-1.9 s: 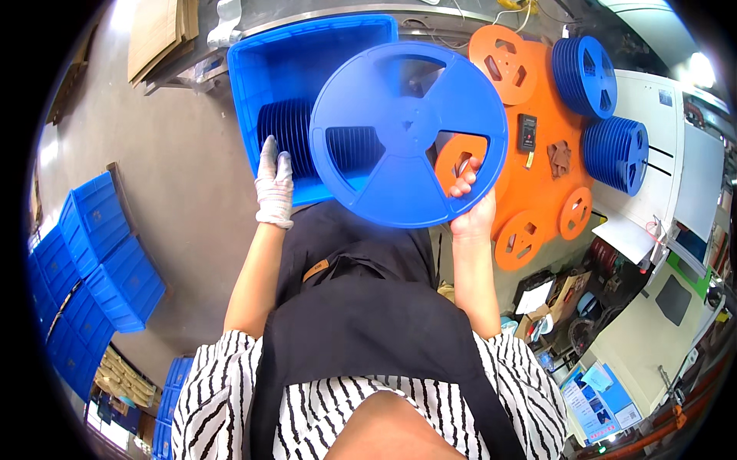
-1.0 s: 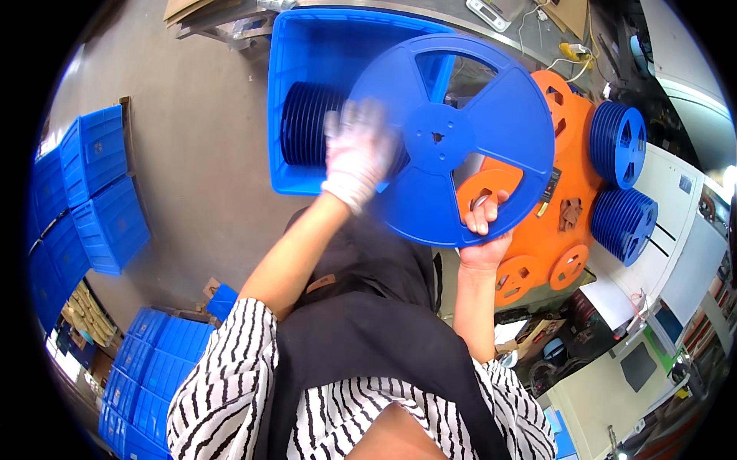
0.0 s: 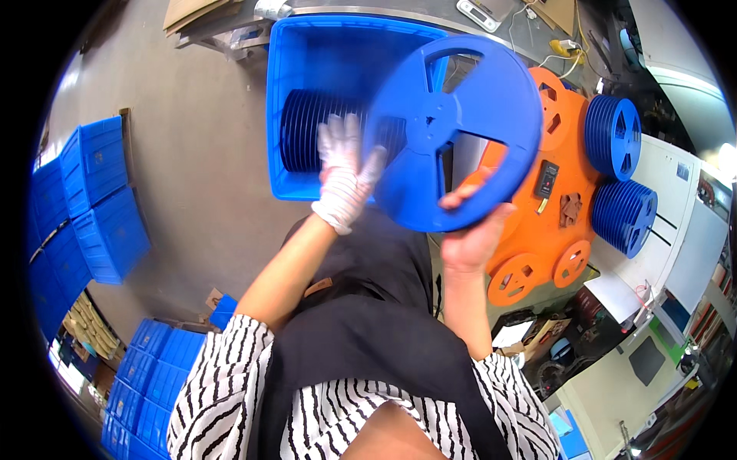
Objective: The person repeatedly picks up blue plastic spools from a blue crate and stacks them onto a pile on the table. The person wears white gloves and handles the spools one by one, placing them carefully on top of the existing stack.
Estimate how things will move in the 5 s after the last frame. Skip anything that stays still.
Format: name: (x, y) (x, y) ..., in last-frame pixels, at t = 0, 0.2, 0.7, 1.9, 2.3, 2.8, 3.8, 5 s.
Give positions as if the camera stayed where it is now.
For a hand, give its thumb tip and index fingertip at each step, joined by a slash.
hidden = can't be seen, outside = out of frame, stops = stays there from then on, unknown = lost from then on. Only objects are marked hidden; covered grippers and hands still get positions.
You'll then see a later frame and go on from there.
blue plastic spool: (447, 129) (372, 130) (363, 139) (403, 103) (423, 84) stops
blue plastic spool: hidden hidden hidden hidden (410, 137) (410, 132) (380, 98) (290, 119)
left hand: (377, 146)/(355, 114) (375, 145)/(402, 138) (339, 132)/(374, 132) (424, 104)/(416, 99) (378, 148)/(372, 149) (339, 176)/(333, 166) (304, 138)/(287, 137) (306, 148)/(292, 130)
right hand: (509, 206)/(478, 171) (329, 240)/(351, 170) (486, 214)/(490, 195) (445, 225)/(443, 216) (433, 211)/(433, 202) (388, 139)/(393, 130) (417, 125)/(423, 107) (388, 172)/(396, 150)

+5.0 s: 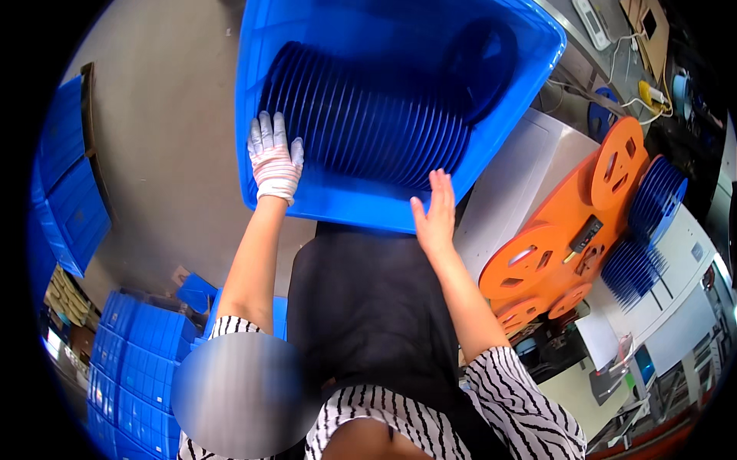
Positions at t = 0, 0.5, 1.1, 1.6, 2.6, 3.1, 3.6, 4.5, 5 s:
stack of blue spools: (660, 199) (660, 199) (660, 199) (657, 194) (669, 287) (559, 401) (548, 416) (556, 386) (553, 380)
blue plastic spool: hidden hidden hidden hidden (667, 289) (560, 419) (548, 430) (493, 372) (426, 149)
left hand: (297, 140)/(277, 112) (301, 109)/(277, 85) (315, 252)/(295, 223) (383, 278)/(376, 248) (357, 270)/(347, 236) (509, 424)/(566, 432) (417, 341)/(421, 299) (347, 447)/(352, 412) (372, 239)/(380, 206)
right hand: (416, 200)/(435, 172) (389, 155)/(421, 124) (529, 240)/(560, 216) (663, 169)/(654, 174) (671, 333)/(666, 313) (578, 447)/(573, 441) (562, 458)/(558, 444) (587, 416)/(580, 402) (572, 417)/(563, 401)

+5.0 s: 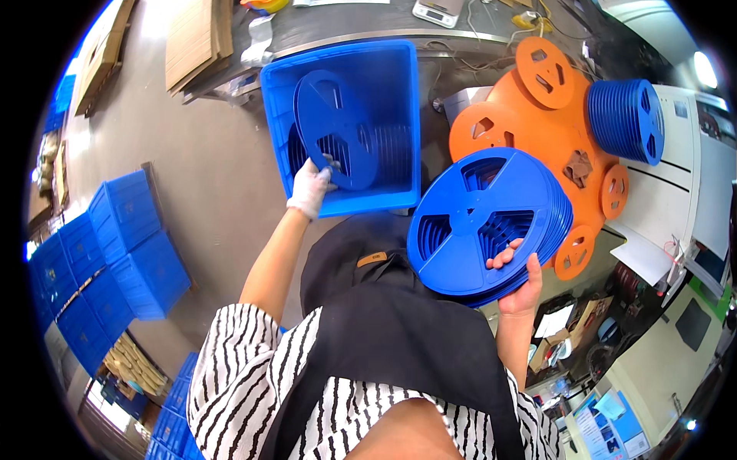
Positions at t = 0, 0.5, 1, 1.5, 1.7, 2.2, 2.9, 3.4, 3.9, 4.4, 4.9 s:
stack of blue spools: (489, 225) (506, 213) (511, 221) (492, 234) (494, 230) (486, 219) (503, 208) (511, 209) (492, 241) (485, 235) (496, 219)
blue plastic spool: (335, 129) (378, 95) hidden hidden hidden hidden hidden hidden hidden hidden hidden
blue plastic spool: (480, 219) (487, 215) (492, 219) (484, 215) (441, 180) (361, 133) (372, 101) hidden hidden hidden hidden
blue plastic spool: hidden hidden hidden hidden (493, 210) (483, 210) (488, 209) (497, 206) (466, 208) (384, 155) (343, 128)
left hand: (330, 169)/(331, 157) (380, 126)/(374, 123) (391, 189)/(406, 157) (389, 231)/(408, 215) (368, 228)/(381, 220) (339, 198)/(336, 182) (376, 140)/(366, 130) (400, 217)/(429, 210) (375, 229)/(391, 217) (339, 224)/(339, 203) (343, 167)/(340, 150)
right hand: (536, 255)/(515, 242) (533, 264)/(514, 251) (562, 271)/(534, 257) (577, 258)/(550, 238) (562, 234)/(532, 214) (550, 237)/(527, 225) (531, 241)/(513, 233) (572, 264)/(551, 258) (569, 240)/(539, 209) (545, 246)/(522, 226) (534, 245)/(514, 231)

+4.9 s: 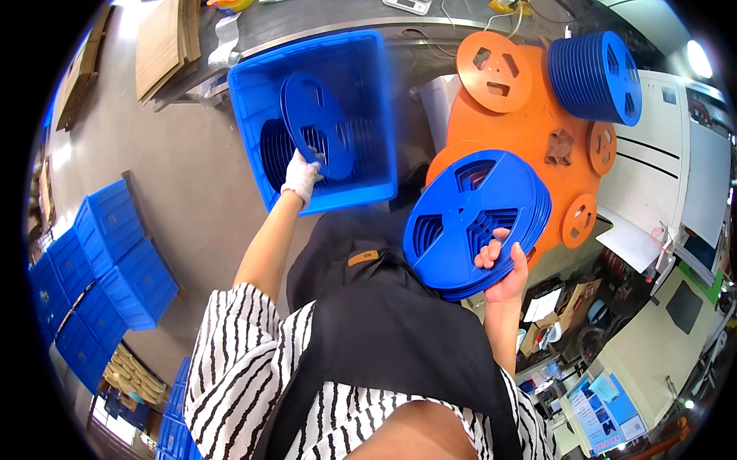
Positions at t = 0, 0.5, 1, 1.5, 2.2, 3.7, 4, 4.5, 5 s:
stack of blue spools: (477, 223) (480, 221) (478, 212) (487, 225) (462, 223) (495, 227) (476, 226) (472, 227) (480, 215)
blue plastic spool: (317, 125) (347, 102) hidden hidden hidden hidden hidden hidden hidden
blue plastic spool: (466, 215) (469, 214) (473, 204) (376, 158) (311, 117) hidden hidden hidden hidden
blue plastic spool: hidden hidden hidden (479, 219) (452, 215) (373, 172) (344, 156) (318, 104) hidden
blue plastic spool: hidden hidden hidden hidden hidden (485, 221) (467, 220) (461, 222) (471, 209)
left hand: (318, 167)/(315, 149) (348, 154)/(332, 136) (377, 217)/(392, 209) (335, 243)/(337, 221) (315, 165)/(312, 146) (333, 246)/(333, 226) (320, 226)/(318, 207) (326, 145)/(322, 130) (358, 176)/(356, 133)
right hand: (519, 244)/(498, 229) (521, 246)/(499, 233) (566, 269)/(540, 261) (541, 234)/(506, 211) (509, 236)/(485, 231) (534, 231)/(504, 211) (527, 235)/(504, 219) (506, 240)/(487, 229) (547, 264)/(517, 244)

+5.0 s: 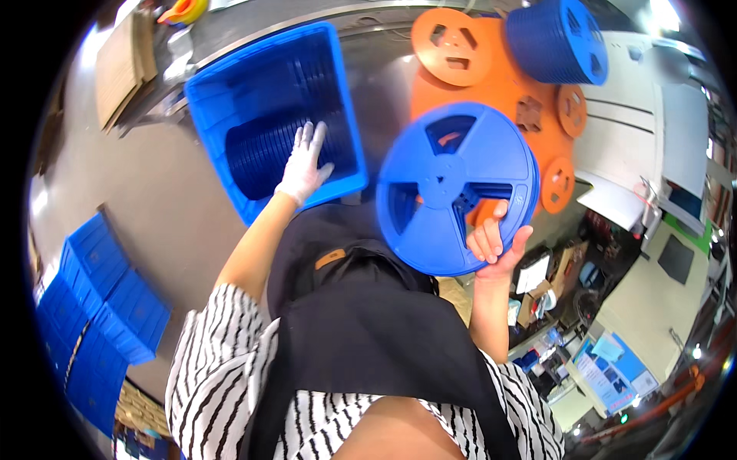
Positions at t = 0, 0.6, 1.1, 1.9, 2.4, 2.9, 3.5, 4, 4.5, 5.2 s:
stack of blue spools: (457, 189) (475, 192) (472, 204) (446, 209) (456, 191) (438, 182) hidden hidden hidden hidden
blue plastic spool: (447, 184) (430, 194) (366, 168) (287, 113) hidden hidden hidden hidden hidden hidden
blue plastic spool: hidden hidden (464, 198) (438, 205) (444, 187) (435, 179) (320, 170) (269, 159) (280, 115) hidden
blue plastic spool: hidden hidden hidden hidden hidden hidden (463, 199) (433, 206) (434, 213) (418, 185)
left hand: (328, 169)/(321, 125) (341, 229)/(355, 216) (322, 244)/(319, 222) (295, 146)/(290, 132) (327, 197)/(326, 161) (346, 207)/(354, 197) (305, 240)/(295, 223) (284, 193)/(282, 186) (292, 149)/(283, 137) (341, 215)/(357, 212)
right hand: (534, 230)/(500, 213) (551, 194)/(498, 161) (523, 197)/(498, 181) (486, 213)/(463, 199) (521, 219)/(491, 187) (546, 225)/(507, 184) (479, 209)/(476, 194) (461, 217)/(452, 205) (464, 225)/(450, 214) (516, 225)/(489, 209)

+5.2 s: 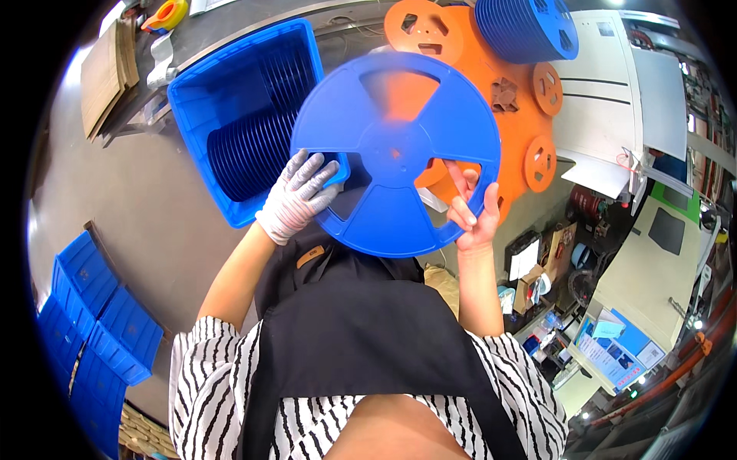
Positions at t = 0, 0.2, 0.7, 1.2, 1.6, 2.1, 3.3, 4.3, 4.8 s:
blue plastic spool: (395, 153) (389, 153) (322, 142) (243, 130) (248, 95) hidden hidden hidden hidden
stack of blue spools: (529, 25) (529, 25) (529, 25) (529, 25) (529, 25) (529, 25) (538, 31) (326, 140) (364, 136)
left hand: (321, 193)/(336, 188) (321, 211)/(327, 203) (229, 176)/(259, 198) (221, 136)/(238, 153) (244, 97)/(255, 114) (246, 128)/(258, 139) (303, 228)/(326, 240) (251, 105)/(287, 96) (231, 89)/(263, 71)
right hand: (499, 184)/(469, 170) (511, 172)/(468, 150) (482, 184)/(449, 174) (458, 179)/(428, 176) (447, 173)/(420, 173) (466, 133)/(441, 136) (492, 43)/(496, 41) (484, 163)/(450, 162) (490, 176)/(497, 197)

